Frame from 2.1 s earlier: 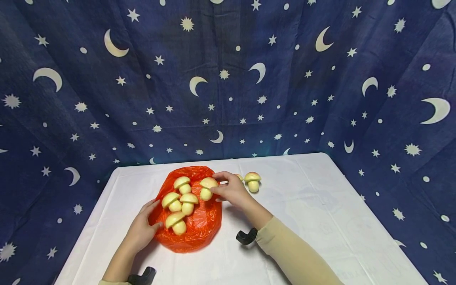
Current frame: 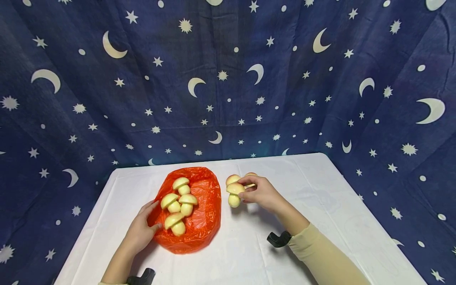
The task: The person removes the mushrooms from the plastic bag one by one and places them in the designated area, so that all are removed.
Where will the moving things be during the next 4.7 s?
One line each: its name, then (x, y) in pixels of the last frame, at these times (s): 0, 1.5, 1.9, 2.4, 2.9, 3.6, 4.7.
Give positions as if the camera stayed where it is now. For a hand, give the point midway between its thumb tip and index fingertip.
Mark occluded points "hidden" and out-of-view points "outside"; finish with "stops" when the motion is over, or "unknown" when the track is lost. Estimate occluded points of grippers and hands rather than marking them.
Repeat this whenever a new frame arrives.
yellow toy mushroom: (235, 194) (264, 195) (267, 193) (269, 190) (270, 186) (269, 183) (268, 182)
right hand: (239, 191) (268, 191) (271, 189) (273, 185) (273, 181) (272, 178) (272, 175)

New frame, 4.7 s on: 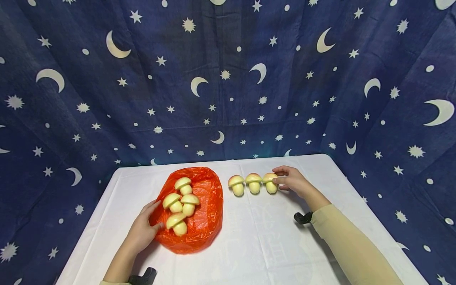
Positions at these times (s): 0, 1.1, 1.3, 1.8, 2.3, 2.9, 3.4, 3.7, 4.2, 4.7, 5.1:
right hand: (274, 176) (274, 178) (276, 178) (279, 177) (284, 176) (287, 176) (282, 178) (276, 180) (261, 188) (248, 188) (237, 190)

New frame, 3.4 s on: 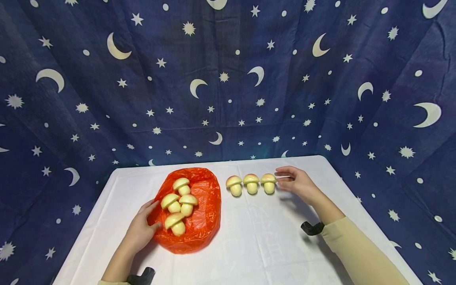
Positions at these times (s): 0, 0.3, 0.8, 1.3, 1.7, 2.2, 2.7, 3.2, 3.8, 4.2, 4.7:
right hand: (279, 178) (274, 180) (259, 188) (245, 188) (235, 190) (222, 196) (213, 200) (208, 199) (204, 199) (200, 199) (196, 198)

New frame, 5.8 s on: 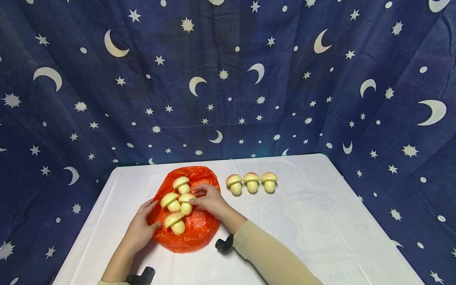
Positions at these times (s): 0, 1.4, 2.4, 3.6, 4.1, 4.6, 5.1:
yellow toy mushroom: (187, 203) (189, 204) (193, 207) (208, 208) (218, 208) (226, 208) (234, 209)
right hand: (190, 197) (193, 199) (197, 200) (213, 201) (223, 201) (231, 202) (238, 202)

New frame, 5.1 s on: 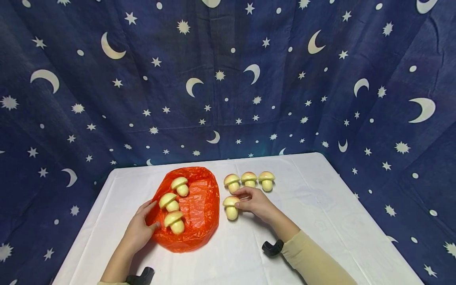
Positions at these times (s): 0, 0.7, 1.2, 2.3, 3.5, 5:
right hand: (236, 201) (239, 199) (241, 196) (247, 190) (226, 194) (214, 197)

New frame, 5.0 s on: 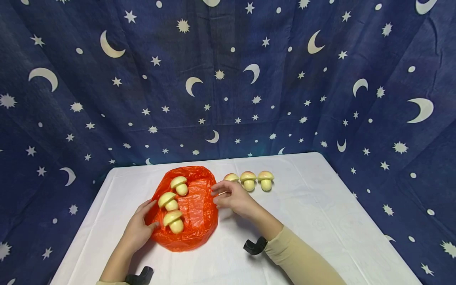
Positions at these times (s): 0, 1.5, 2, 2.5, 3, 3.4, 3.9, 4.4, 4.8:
right hand: (213, 196) (184, 210) (178, 214) (176, 217) (173, 219) (172, 220) (170, 218) (173, 217) (181, 212)

